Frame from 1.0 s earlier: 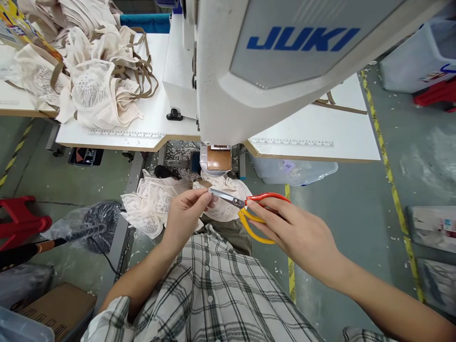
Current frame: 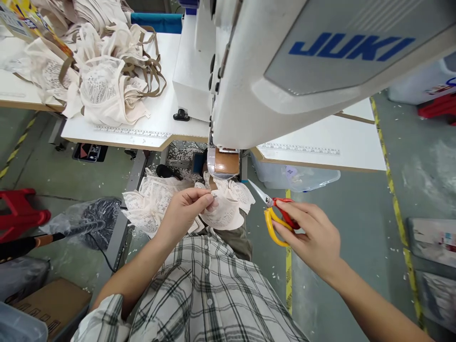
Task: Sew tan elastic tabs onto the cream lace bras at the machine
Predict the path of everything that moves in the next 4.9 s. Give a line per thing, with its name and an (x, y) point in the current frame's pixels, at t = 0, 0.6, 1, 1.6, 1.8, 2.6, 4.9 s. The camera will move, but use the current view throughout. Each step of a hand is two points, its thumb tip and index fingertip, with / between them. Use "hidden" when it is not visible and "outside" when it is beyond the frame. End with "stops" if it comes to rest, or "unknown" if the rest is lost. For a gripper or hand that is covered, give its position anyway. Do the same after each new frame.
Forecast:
red and yellow scissors: (275, 213) (286, 148) (308, 111) stops
cream lace bra: (225, 202) (244, 207) (250, 220) (271, 191) (226, 197) (218, 191) hidden
left hand: (213, 196)/(217, 203) (219, 201)/(215, 211) (223, 220)/(220, 197) (194, 182)/(200, 174) (197, 211)/(201, 202) (152, 238)/(150, 251) unknown
right hand: (277, 218)/(274, 200) (290, 157)/(294, 142) (236, 228)/(234, 238) (332, 175)/(324, 186) (255, 191)/(257, 187) (187, 222)/(189, 196) (401, 202)/(420, 215)

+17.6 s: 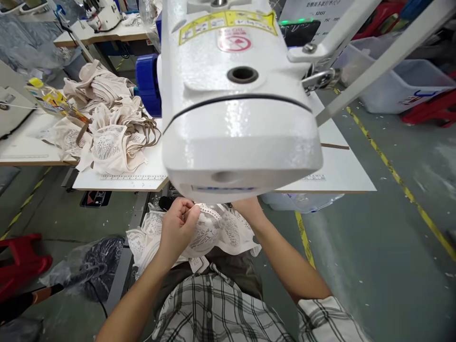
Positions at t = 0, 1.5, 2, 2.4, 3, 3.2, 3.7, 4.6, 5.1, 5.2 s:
cream lace bra: (214, 231) (212, 297) (212, 286) (214, 283) (212, 278) (212, 273) (217, 260) (246, 270) (240, 271) (242, 282)
tan elastic strip: hidden (212, 249) (211, 239) (210, 243) (210, 241) (207, 234) (203, 226) hidden hidden hidden
tan elastic strip: (333, 146) (333, 146) (333, 146) (333, 146) (333, 146) (333, 146) (333, 146) (333, 146) (337, 121) (267, 189)
left hand: (198, 206)/(195, 213) (221, 277)/(223, 275) (212, 262)/(213, 245) (210, 255)/(205, 262) (207, 240)/(204, 256) (206, 236)/(202, 253) (195, 226)/(194, 236) (231, 239)/(222, 252) (224, 239)/(220, 245) unknown

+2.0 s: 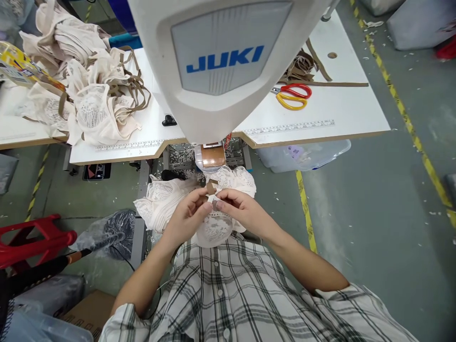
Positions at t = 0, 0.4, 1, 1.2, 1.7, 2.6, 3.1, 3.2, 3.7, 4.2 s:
cream lace bra: (215, 224) (217, 222) (214, 218) (214, 216) (219, 208) (247, 212) (241, 210) (243, 218) (251, 243) (235, 235)
tan elastic strip: (212, 186) (211, 190) (210, 188) (207, 184) (203, 177) hidden hidden hidden hidden hidden
tan elastic strip: (338, 85) (338, 85) (338, 85) (338, 85) (338, 85) (338, 85) (359, 35) (267, 132) (253, 179) (243, 172)
left hand: (213, 204)/(214, 192) (211, 199)/(207, 207) (207, 186)/(205, 202) (206, 184)/(204, 200) (194, 176)/(195, 188) (231, 186)/(223, 200) (224, 184)/(220, 193) unknown
right hand: (215, 203)/(215, 206) (215, 201)/(217, 204) (215, 200)/(216, 203) (221, 193)/(218, 193) (243, 189)/(247, 196) (285, 65)/(280, 62) (361, 3)/(325, 23) (305, 100)/(278, 122) (295, 139)/(289, 150) (279, 146)/(257, 159)

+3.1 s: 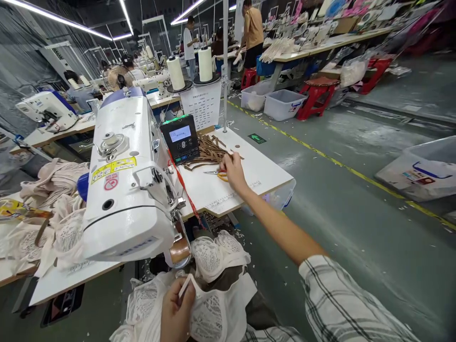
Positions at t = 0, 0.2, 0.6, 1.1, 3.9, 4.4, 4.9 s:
cream lace bra: (217, 312) (222, 323) outside outside (191, 283) (192, 283) (194, 280)
tan elastic strip: (238, 157) (215, 220) (224, 261) (220, 251) hidden hidden hidden
right hand: (224, 158)/(216, 162) (214, 213)/(212, 221) (228, 229)/(227, 239) (229, 228)/(218, 244) unknown

